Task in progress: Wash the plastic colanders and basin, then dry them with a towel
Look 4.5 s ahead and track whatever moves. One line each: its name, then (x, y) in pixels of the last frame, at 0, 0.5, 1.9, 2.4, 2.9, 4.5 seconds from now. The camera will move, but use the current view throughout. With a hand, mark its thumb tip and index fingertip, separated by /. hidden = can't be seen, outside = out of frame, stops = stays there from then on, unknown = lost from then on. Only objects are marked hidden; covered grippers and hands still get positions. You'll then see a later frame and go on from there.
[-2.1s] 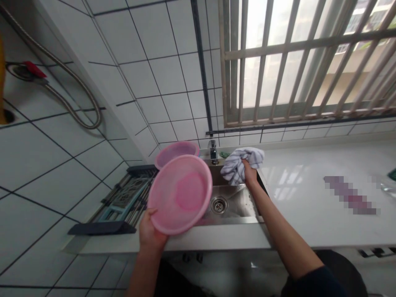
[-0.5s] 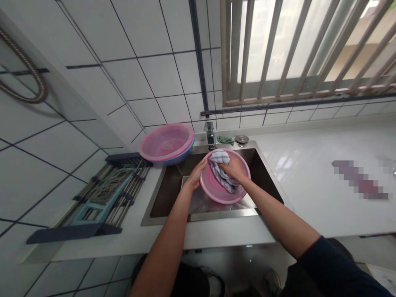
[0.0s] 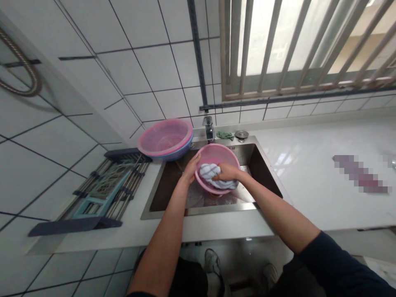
white striped towel: (215, 177) (205, 176) (201, 182) (211, 173) (218, 166) (221, 157)
right hand: (213, 179)/(214, 176) (206, 185)/(203, 183) (210, 187)/(203, 190) unknown

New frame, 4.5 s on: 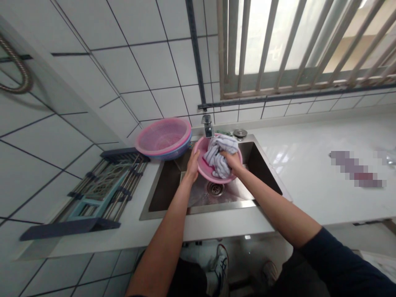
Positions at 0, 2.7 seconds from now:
white striped towel: (220, 155) (214, 170)
right hand: (220, 152)/(220, 148) (211, 177)/(206, 168)

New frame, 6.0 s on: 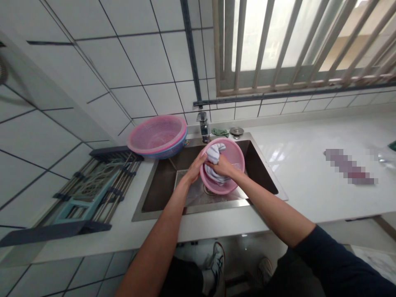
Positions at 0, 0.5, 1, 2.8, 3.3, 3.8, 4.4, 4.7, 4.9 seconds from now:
light pink plastic colander: (223, 167) (216, 164) (218, 162) (212, 162) (214, 167) (216, 172) (204, 168) (200, 173) (204, 167)
white striped towel: (215, 163) (208, 170) (206, 157) hidden (197, 163) (209, 153) (225, 149) (231, 159) (238, 150)
left hand: (207, 154)/(211, 147) (201, 152)/(203, 147) (200, 152)/(204, 152) (202, 157)/(201, 145) unknown
right hand: (206, 162)/(202, 156) (211, 178)/(207, 179) (210, 161)/(205, 158) unknown

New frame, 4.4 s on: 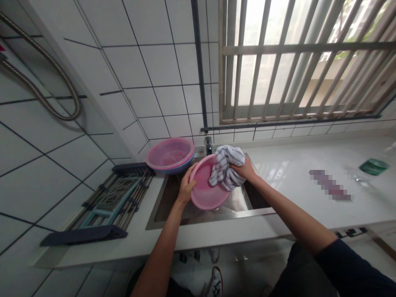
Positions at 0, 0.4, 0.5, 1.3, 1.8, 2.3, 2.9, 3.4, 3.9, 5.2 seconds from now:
light pink plastic colander: (210, 182) (207, 186) (211, 181) (203, 178) (192, 168) (207, 174) (214, 181) (211, 181) (217, 172) (214, 176)
white striped towel: (227, 167) (232, 175) (238, 168) (230, 166) (238, 169) (226, 152) (216, 165) (223, 165) (236, 167) (234, 166)
left hand: (196, 181)/(197, 164) (194, 194)/(185, 178) (199, 195)/(188, 177) (189, 172)/(189, 162) (181, 181)/(169, 172) (191, 184)/(182, 173) (199, 175)/(192, 156) (193, 173)/(193, 167) (206, 180)/(194, 160) (199, 177)/(186, 158)
right hand: (230, 164)/(230, 158) (233, 169)/(234, 163) (237, 164)/(239, 157) (230, 167)/(231, 158) (240, 164)/(242, 157) (229, 164)/(227, 154) (227, 162)/(222, 158) (230, 167)/(229, 158) (241, 168)/(239, 163) (238, 170)/(236, 165)

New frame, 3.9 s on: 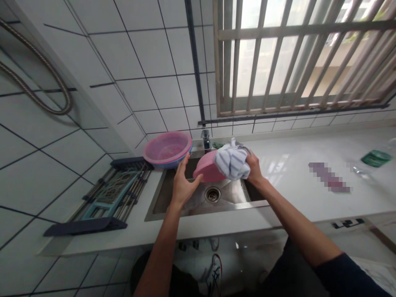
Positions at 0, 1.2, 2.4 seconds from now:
light pink plastic colander: (213, 167) (209, 170) (217, 154)
white striped towel: (233, 161) (229, 160) (246, 174)
left hand: (202, 175)/(189, 155) (194, 171)/(180, 153) (185, 180)/(192, 171)
right hand: (237, 162)/(235, 157) (234, 164)/(232, 159) (239, 184)/(237, 178)

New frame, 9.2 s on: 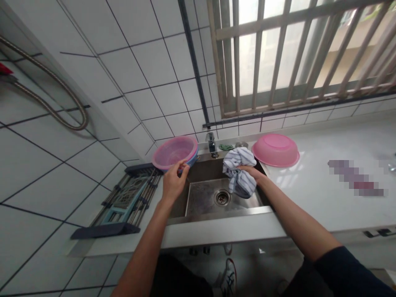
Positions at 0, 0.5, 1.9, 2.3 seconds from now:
white striped towel: (239, 171) (242, 170) (250, 163) (242, 173)
clear plastic colander: (175, 152) (177, 151) (209, 164) (213, 179)
left hand: (189, 167)/(188, 161) (182, 165)/(181, 163) (217, 198)/(225, 194) (206, 182)/(198, 164)
right hand: (237, 169)/(236, 166) (236, 168)/(236, 166) (247, 160)/(249, 156) (242, 179)/(241, 173)

